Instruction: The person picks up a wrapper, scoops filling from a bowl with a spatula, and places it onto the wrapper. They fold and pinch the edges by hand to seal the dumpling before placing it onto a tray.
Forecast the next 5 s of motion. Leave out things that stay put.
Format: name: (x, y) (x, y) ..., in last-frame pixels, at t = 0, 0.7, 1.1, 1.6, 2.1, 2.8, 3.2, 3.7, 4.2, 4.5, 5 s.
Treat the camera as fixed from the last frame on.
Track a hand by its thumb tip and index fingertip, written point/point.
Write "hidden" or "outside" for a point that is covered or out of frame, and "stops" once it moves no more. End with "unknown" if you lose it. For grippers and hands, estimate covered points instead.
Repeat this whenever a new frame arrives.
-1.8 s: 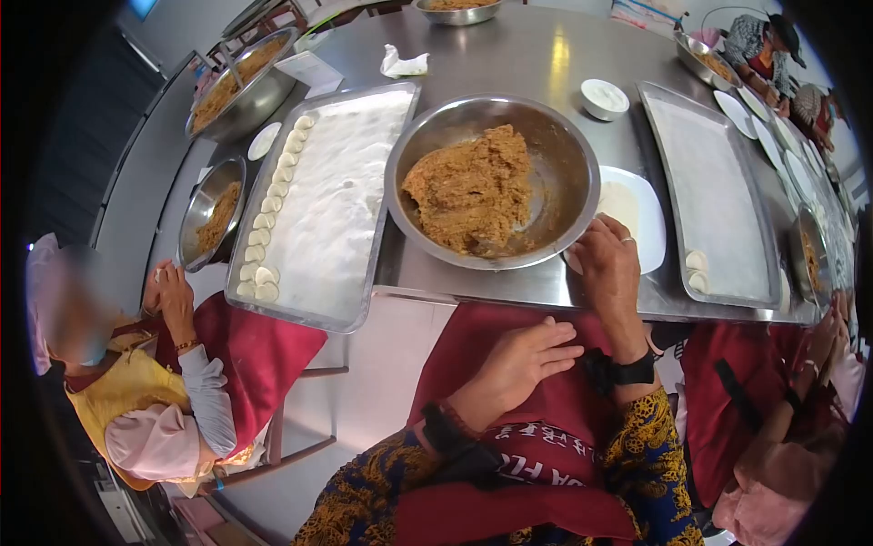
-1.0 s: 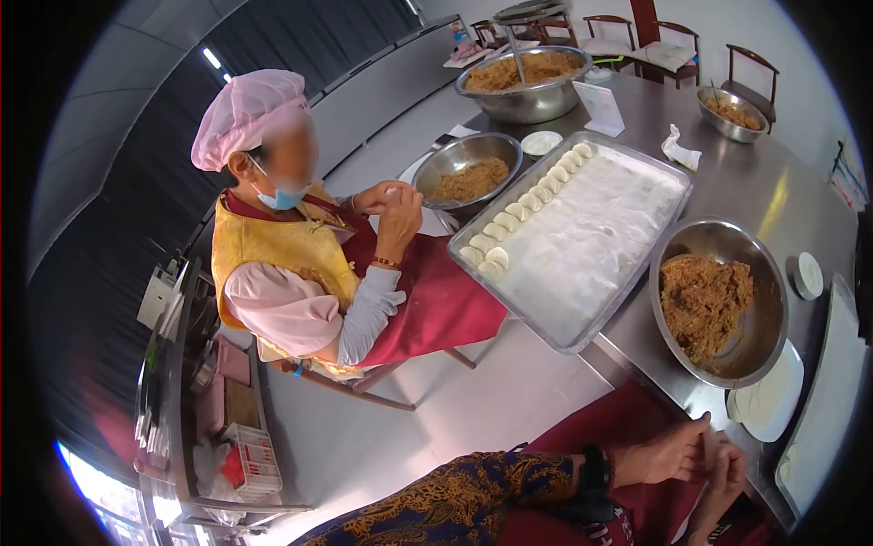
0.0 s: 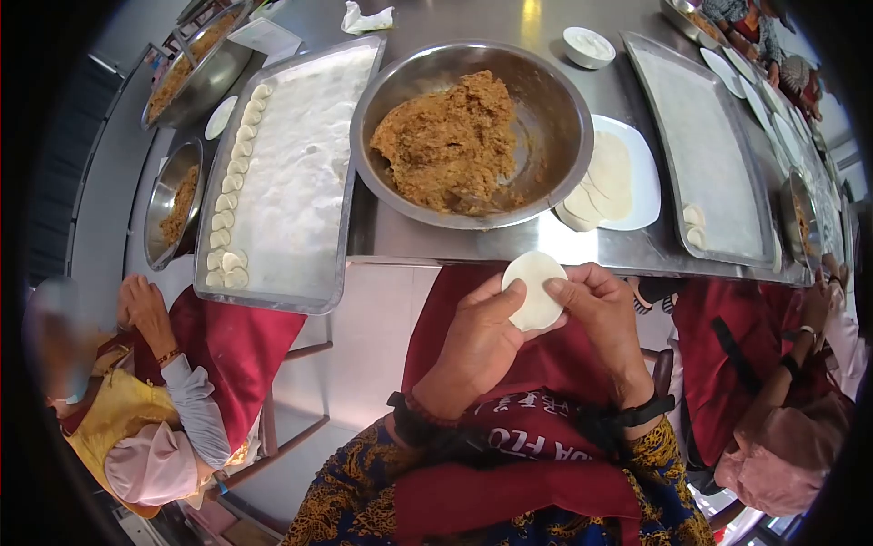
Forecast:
round white dumpling wrapper: (533, 291) (456, 288) (455, 279) (462, 270) (461, 269) (461, 264) (459, 260) (435, 252) (421, 257) (420, 264) (412, 261)
flat metal spatula: (471, 203) (470, 202) (548, 140) (550, 163) (523, 159) (551, 171) (538, 179) (516, 196) (461, 262) (460, 287) (469, 283)
left hand: (521, 280)/(543, 268) (443, 269)/(474, 261) (442, 261)/(470, 253) (445, 250)/(472, 239) (442, 250)/(471, 239) (441, 245)/(470, 234) (430, 235)/(464, 226) (396, 222)/(443, 208) (375, 237)/(428, 220) (375, 244)/(424, 233) (368, 247)/(414, 227)
right hand: (553, 284)/(551, 279) (475, 217)/(475, 189) (559, 144)/(557, 135) (544, 167)/(540, 156) (545, 160)/(539, 154) (560, 161)/(553, 163) (544, 162)/(535, 169) (543, 163)/(526, 170) (479, 319)/(471, 295) (478, 348)/(468, 326) (489, 347)/(486, 320)

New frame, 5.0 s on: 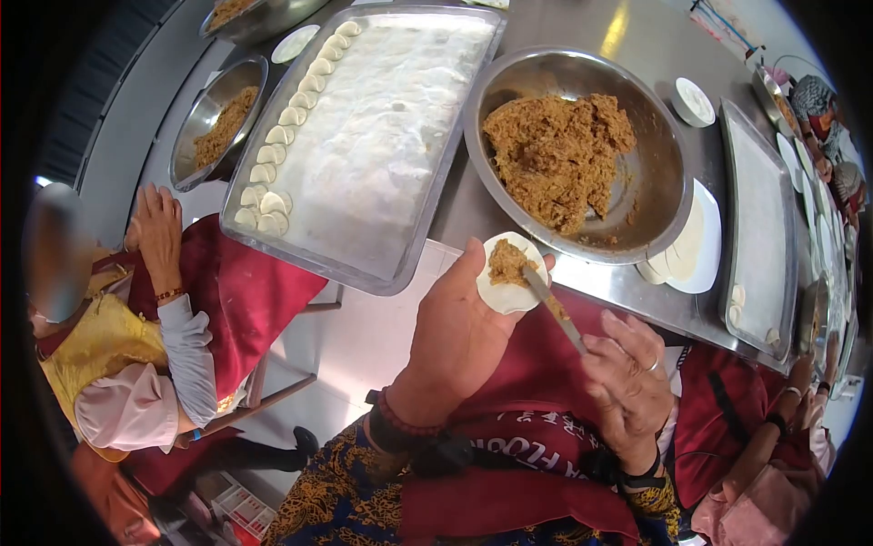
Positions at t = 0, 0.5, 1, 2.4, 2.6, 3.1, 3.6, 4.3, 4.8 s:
round white dumpling wrapper: (511, 273) (521, 288) (510, 278) (580, 328) (593, 335) (608, 344) (610, 337) (619, 346) (627, 359)
flat metal spatula: (555, 308) (545, 311) (551, 328) (579, 225) stops
left hand: (468, 243)/(521, 237) (478, 254)/(533, 257) (485, 251)/(526, 255) (543, 285)/(595, 292) (565, 293)/(610, 300) (627, 362)/(628, 326) (613, 343)/(624, 308) (619, 358)/(637, 323) (628, 370)/(644, 332)
right hand: (578, 385)/(584, 359) (566, 381)/(571, 355) (583, 389)/(586, 366) (578, 373)/(588, 354) (589, 373)/(597, 359) (623, 356)/(628, 340) (633, 348)/(654, 303) (646, 350)/(637, 331) (650, 361)/(653, 344)

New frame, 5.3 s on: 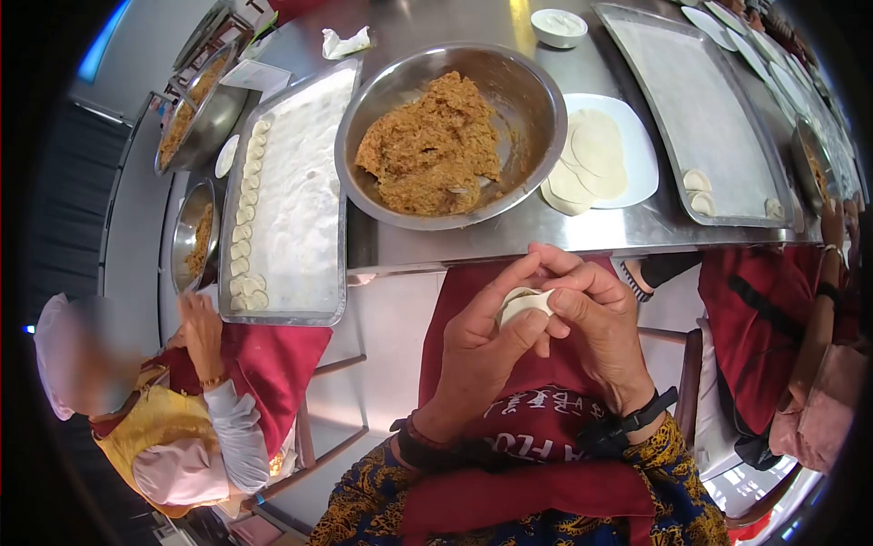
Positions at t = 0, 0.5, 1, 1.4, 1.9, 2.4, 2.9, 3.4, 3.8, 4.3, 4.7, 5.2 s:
round white dumpling wrapper: (527, 304) (532, 305) (534, 321) (520, 321) (513, 323) (507, 312) (505, 302) (519, 310) (505, 320) (518, 309) (529, 310) (528, 312)
left hand: (537, 314)/(532, 258) (537, 316)/(549, 268) (540, 324)/(553, 288) (494, 287)/(538, 288) (479, 274)/(535, 288) (491, 280)/(534, 279) (480, 271)/(531, 276) (495, 288)/(532, 285) (486, 276)/(535, 281) (489, 283)/(535, 284) (502, 292)/(543, 294) (478, 274)/(544, 281)
right hand: (556, 296)/(545, 279) (550, 304)/(546, 283) (550, 318)/(543, 307) (534, 320)/(533, 305) (523, 322)/(521, 307) (514, 319)/(515, 301) (516, 311)/(516, 299) (509, 321)/(512, 291) (514, 319)/(509, 302) (517, 317)/(515, 305) stops

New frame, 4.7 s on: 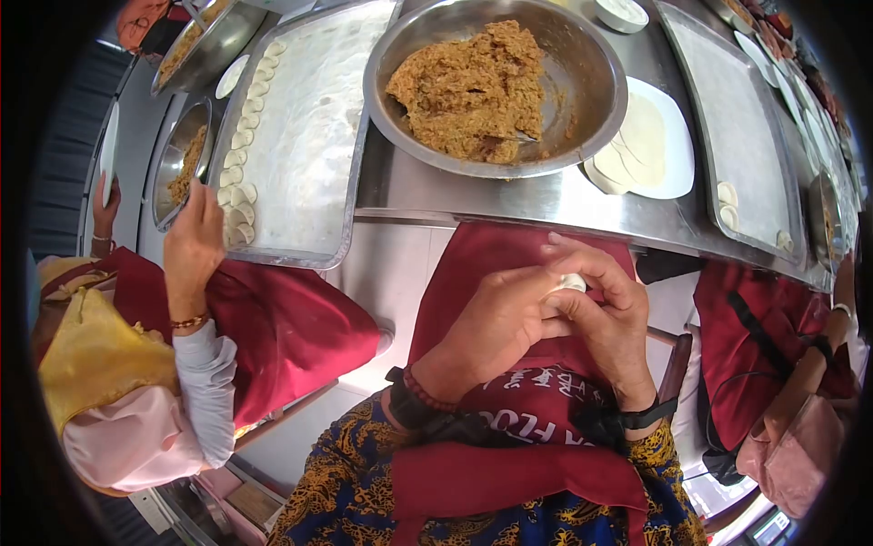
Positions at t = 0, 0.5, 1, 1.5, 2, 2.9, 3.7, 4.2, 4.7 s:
round white dumpling wrapper: (569, 284) (568, 286) (564, 287) (563, 282) (559, 275) (572, 283) (568, 285) (554, 307) hidden
left hand: (543, 259)/(582, 269) (521, 234)/(586, 256) (518, 232)/(586, 256) (513, 232)/(583, 253) (507, 232)/(574, 240) (545, 259)/(574, 248) (540, 253)/(577, 244) (540, 240)/(591, 256) (539, 253)/(584, 269)
right hand: (553, 294)/(557, 269) (558, 296)/(553, 276) (559, 297)/(553, 274) (563, 291)/(558, 265) (557, 284)/(558, 262) (568, 291)/(568, 255) (568, 290)/(570, 276) (558, 306)/(554, 293) (545, 335)/(546, 318)

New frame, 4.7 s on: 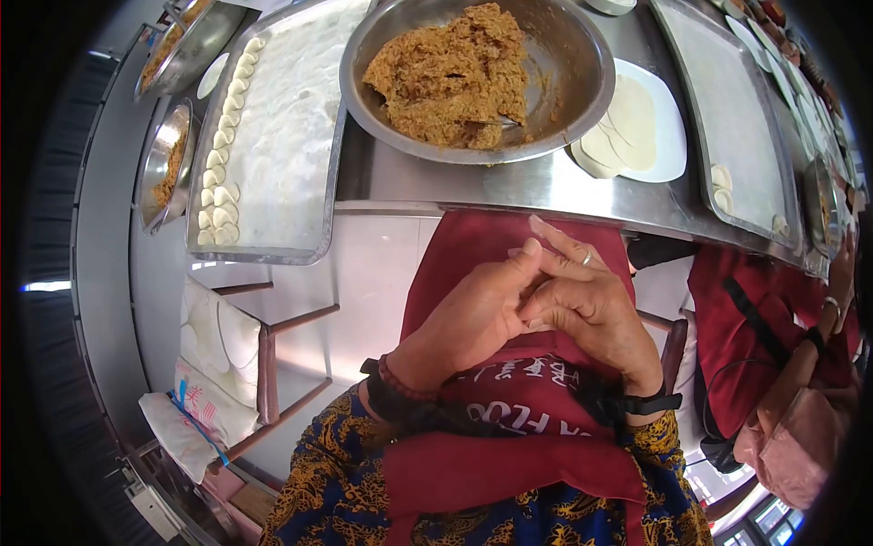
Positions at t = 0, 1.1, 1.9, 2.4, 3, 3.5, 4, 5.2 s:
round white dumpling wrapper: hidden (650, 248) (717, 146) (711, 144) (716, 151) stops
round white dumpling wrapper: hidden (629, 116) (629, 116) (629, 116) (629, 116) (623, 113) (600, 191) (461, 230)
left hand: (524, 242)/(573, 257) (585, 194)/(617, 241) (569, 213)/(590, 243) (584, 217)/(597, 247) (570, 212)/(594, 233) (551, 212)/(578, 229) (573, 199)/(595, 199) (427, 202)/(466, 191)
right hand: (534, 327)/(534, 310) (665, 235)/(657, 231) (721, 138)/(715, 137) (715, 141)/(710, 139) (645, 124)/(652, 101) (628, 116)/(631, 111) (658, 182)/(632, 164) (486, 131)/(489, 111)

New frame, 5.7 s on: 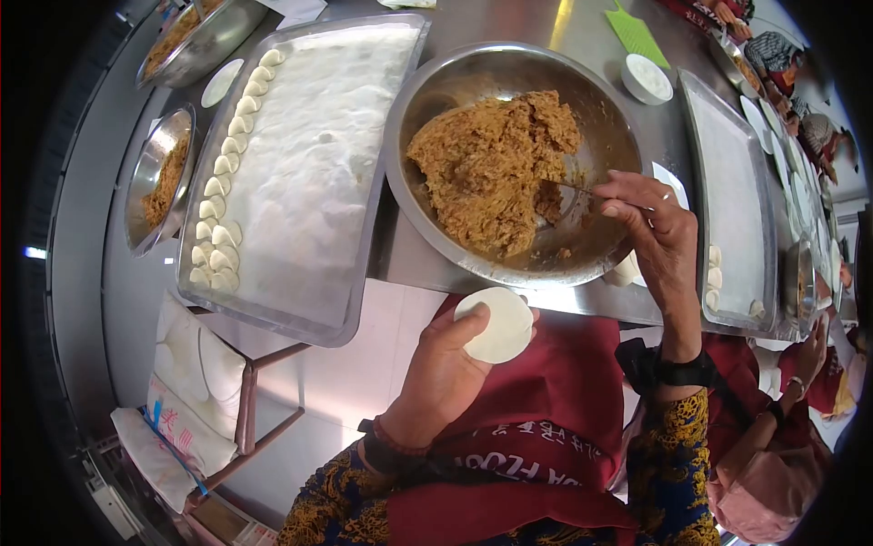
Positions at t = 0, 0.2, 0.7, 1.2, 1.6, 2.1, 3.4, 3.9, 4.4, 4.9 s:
flat metal spatula: (584, 190) (579, 199) (601, 246) (616, 230) (602, 222) (592, 249) (582, 327) (562, 350) (544, 355) (526, 359)
left hand: (484, 306)/(509, 296) (484, 299)/(509, 289) (480, 289)/(515, 276) (466, 283)/(512, 272) (473, 281)/(515, 269) (464, 279)/(510, 265) (448, 293)/(509, 284) (452, 293)/(514, 286) (451, 295)/(516, 291) (439, 288)/(499, 281)
right hand: (608, 207)/(606, 190) (603, 215)/(603, 203) (617, 240)/(607, 242) (661, 219)/(636, 219) (625, 225)/(618, 220) (634, 238)/(616, 243) (621, 408)/(615, 378) (572, 428)/(582, 403) unknown

